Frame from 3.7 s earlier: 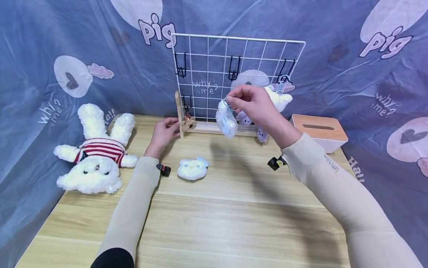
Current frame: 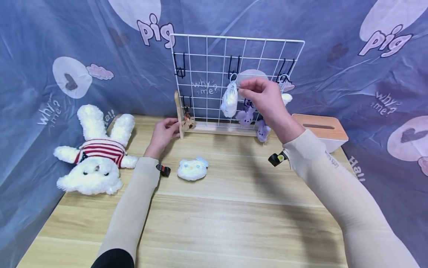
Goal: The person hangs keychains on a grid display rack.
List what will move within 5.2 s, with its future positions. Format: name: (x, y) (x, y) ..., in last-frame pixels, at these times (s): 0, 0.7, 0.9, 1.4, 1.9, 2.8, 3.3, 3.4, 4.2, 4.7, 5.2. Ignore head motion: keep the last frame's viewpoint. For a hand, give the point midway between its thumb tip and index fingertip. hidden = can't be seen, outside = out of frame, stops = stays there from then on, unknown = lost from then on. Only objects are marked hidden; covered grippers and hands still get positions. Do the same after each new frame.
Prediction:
right hand: (244, 87) (226, 114) (219, 124) (208, 137) (203, 147) (197, 153) (198, 160) (198, 160) (203, 163) (203, 163) (203, 158)

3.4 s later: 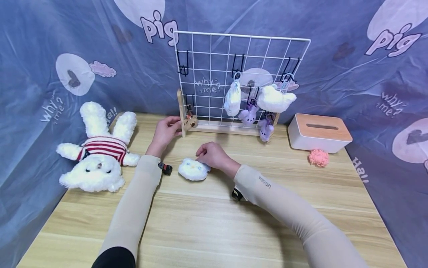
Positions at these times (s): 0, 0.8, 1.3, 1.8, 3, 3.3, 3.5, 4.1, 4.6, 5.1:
white plush keychain: (193, 170) (194, 170) (194, 170) (194, 169) (196, 164) (200, 153) (201, 144) (194, 125) (183, 112) (176, 102)
right hand: (200, 159) (205, 162) (206, 162) (206, 157) (203, 144) (203, 139) (202, 132) (193, 105) (180, 86) (173, 74)

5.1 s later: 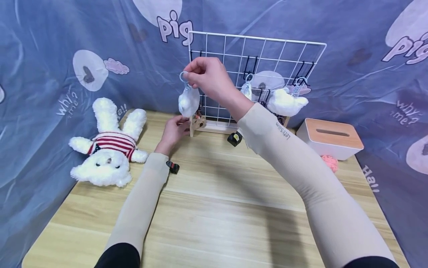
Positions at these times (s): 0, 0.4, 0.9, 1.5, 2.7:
right hand: (187, 74) (188, 69) (195, 68) (199, 70) (207, 74)

